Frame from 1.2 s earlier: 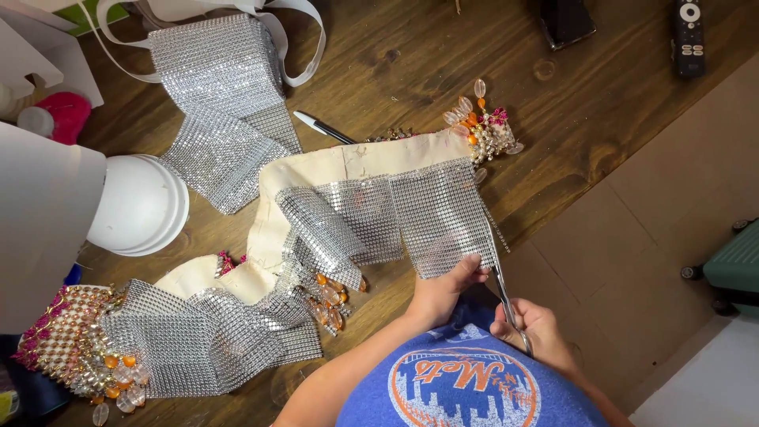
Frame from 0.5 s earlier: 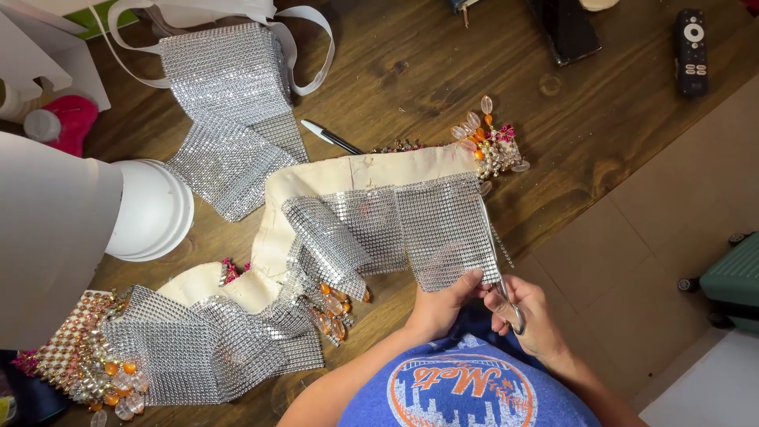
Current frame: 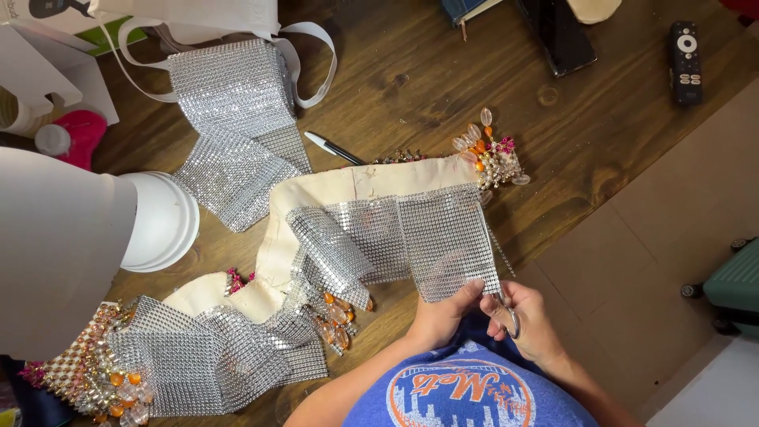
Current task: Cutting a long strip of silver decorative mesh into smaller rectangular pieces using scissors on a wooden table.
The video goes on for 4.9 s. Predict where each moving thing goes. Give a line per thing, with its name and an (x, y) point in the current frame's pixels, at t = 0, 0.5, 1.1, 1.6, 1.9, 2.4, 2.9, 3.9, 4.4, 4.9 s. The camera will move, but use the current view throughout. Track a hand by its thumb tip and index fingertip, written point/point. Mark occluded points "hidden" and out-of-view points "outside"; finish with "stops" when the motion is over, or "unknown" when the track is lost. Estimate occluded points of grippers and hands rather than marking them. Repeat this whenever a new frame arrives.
metal scissors: (496, 273) (491, 252) (492, 253) (493, 251) (499, 259) (509, 316) (506, 313) (499, 297) (499, 290) (498, 290)
left hand: (480, 279)/(475, 281) (482, 285)/(486, 282) (481, 286)/(486, 286) (481, 285)/(485, 282) (479, 286)/(480, 293) (482, 281)/(477, 280) (482, 283)/(480, 283) (482, 289)/(482, 291) (483, 291)/(481, 297) (482, 290)/(482, 298)
right hand: (483, 302)/(482, 298) (484, 275)/(487, 281) (483, 272)/(488, 283) (479, 272)/(486, 283) (498, 296)/(501, 306) (517, 365)/(504, 357) (501, 352)/(498, 354) (495, 329)/(485, 326) (491, 321)/(480, 317) (495, 320)/(484, 323)

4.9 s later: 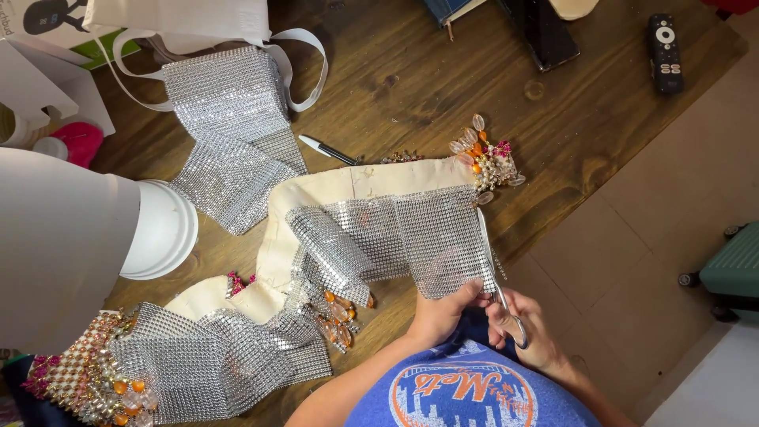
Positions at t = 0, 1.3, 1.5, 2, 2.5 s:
metal scissors: (495, 280) (487, 250) stops
right hand: (493, 309)/(483, 314) (479, 270)/(472, 272) (475, 269)/(482, 281) (472, 270)/(479, 281) (487, 280)/(493, 290)

